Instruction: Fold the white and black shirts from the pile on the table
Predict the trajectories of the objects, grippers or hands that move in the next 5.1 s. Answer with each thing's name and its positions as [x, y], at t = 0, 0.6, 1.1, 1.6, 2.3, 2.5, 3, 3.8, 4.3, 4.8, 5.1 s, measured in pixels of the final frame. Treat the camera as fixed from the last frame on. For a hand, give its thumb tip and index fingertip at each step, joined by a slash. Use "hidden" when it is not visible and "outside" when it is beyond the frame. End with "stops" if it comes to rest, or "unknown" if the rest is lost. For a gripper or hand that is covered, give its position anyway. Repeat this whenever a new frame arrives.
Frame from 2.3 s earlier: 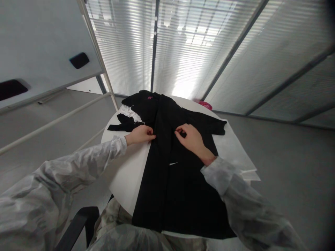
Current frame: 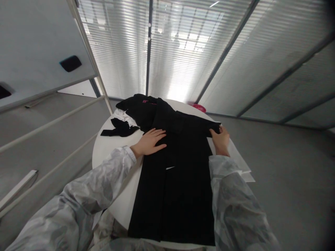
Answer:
plain black shirt: [175, 166] [173, 165] [173, 166] [174, 166] [173, 166] [173, 166] [168, 149] [169, 151] [167, 156] [166, 158] [165, 159]
left hand: [166, 145]/[167, 136] [165, 142]/[167, 135] [166, 139]/[165, 133] [171, 124]/[169, 125] [165, 112]/[159, 106] [162, 111]/[156, 106] [161, 97]/[158, 94] [172, 141]/[172, 138] [175, 150]/[181, 148] [174, 152]/[183, 146] [176, 152]/[181, 149]
right hand: [210, 129]/[216, 126] [190, 114]/[190, 113] [188, 122]/[185, 116] [187, 120]/[185, 116] [185, 118]/[190, 112] [182, 118]/[188, 112] [184, 104]/[188, 100] [182, 149]/[185, 148] [180, 162]/[178, 161] [182, 171]/[180, 169] [181, 174]/[180, 172]

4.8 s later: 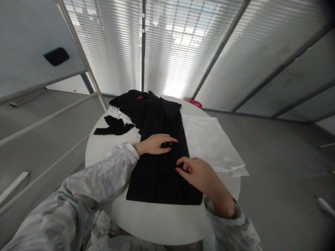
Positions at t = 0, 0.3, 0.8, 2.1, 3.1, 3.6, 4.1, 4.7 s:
left hand: [170, 150]/[179, 143] [172, 149]/[177, 146] [175, 137]/[169, 137] [166, 105]/[159, 104] [162, 103]/[162, 95] [165, 106]/[163, 103] [160, 97]/[159, 96] [174, 116]/[172, 109]
right hand: [178, 169]/[176, 167] [177, 172]/[176, 170] [182, 141]/[184, 143] [177, 129]/[178, 124] [177, 127]/[177, 123] [181, 130]/[181, 125] [181, 128]/[179, 126] [180, 137]/[181, 127]

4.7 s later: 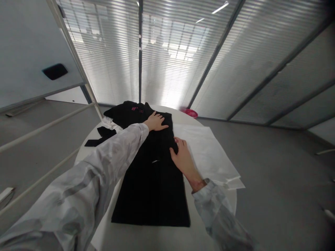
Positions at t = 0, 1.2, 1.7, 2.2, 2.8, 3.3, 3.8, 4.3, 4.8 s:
plain black shirt: [155, 162] [154, 169] [153, 163] [153, 165] [151, 166] [150, 168] [151, 168] [153, 165] [154, 162]
left hand: [167, 127]/[165, 119] [171, 169]/[174, 148] [152, 222]/[179, 200] [148, 142]/[146, 139] [139, 144]/[135, 144] [119, 170]/[133, 170] [125, 194]/[130, 199] [132, 181]/[133, 181] [137, 165]/[136, 170]
right hand: [172, 148]/[173, 137] [173, 142]/[171, 134] [164, 129]/[167, 121] [171, 136]/[173, 128] [169, 154]/[169, 151] [180, 195]/[167, 190] [173, 208]/[165, 206] [175, 201]/[163, 199] [178, 172]/[178, 175]

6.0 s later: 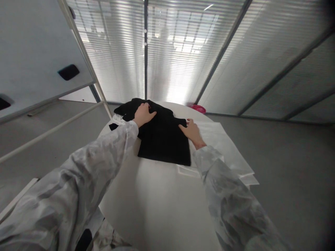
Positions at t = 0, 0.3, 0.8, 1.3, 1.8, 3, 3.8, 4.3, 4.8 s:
plain black shirt: [165, 138] [165, 138] [174, 131] [173, 138] [172, 167] [166, 160] [164, 161] stops
left hand: [156, 112]/[151, 108] [157, 115]/[155, 112] [159, 110]/[156, 109] [158, 137]/[150, 138] [158, 140]/[152, 143] [148, 129]/[144, 130] [160, 147]/[160, 133] [154, 135]/[154, 128] [153, 136]/[154, 128]
right hand: [180, 125]/[187, 120] [178, 127]/[183, 120] [191, 119]/[200, 110] [187, 142]/[192, 131] [192, 148]/[200, 136] [185, 136]/[185, 131] [175, 142]/[178, 131] [181, 139]/[186, 130] [139, 213]/[133, 182]

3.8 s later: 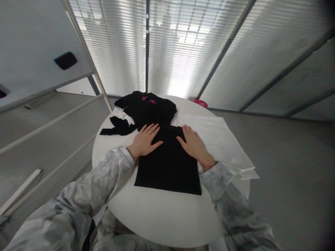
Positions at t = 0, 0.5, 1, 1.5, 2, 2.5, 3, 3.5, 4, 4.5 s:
left hand: [163, 142]/[162, 128] [156, 131]/[156, 123] [155, 131]/[156, 123] [155, 131]/[156, 123] [155, 131]/[157, 123] [155, 131]/[156, 123] [156, 133]/[157, 123] [156, 132]/[156, 123] [153, 127]/[150, 123] [152, 127]/[147, 122]
right hand: [177, 138]/[181, 127] [184, 134]/[190, 125] [142, 208]/[135, 177] [131, 212]/[127, 176] [166, 169]/[162, 148] [184, 235]/[166, 195] [179, 142]/[181, 129] [168, 147]/[168, 131] [187, 136]/[190, 129] [185, 136]/[191, 127]

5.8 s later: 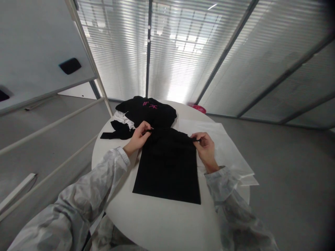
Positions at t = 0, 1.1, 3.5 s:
plain black shirt: [168, 164] [169, 166] [202, 141]
left hand: [150, 132]/[149, 130] [156, 144]/[156, 144] [184, 136]/[178, 130]
right hand: [193, 141]/[198, 140] [192, 144]/[195, 142] [216, 140]/[224, 136]

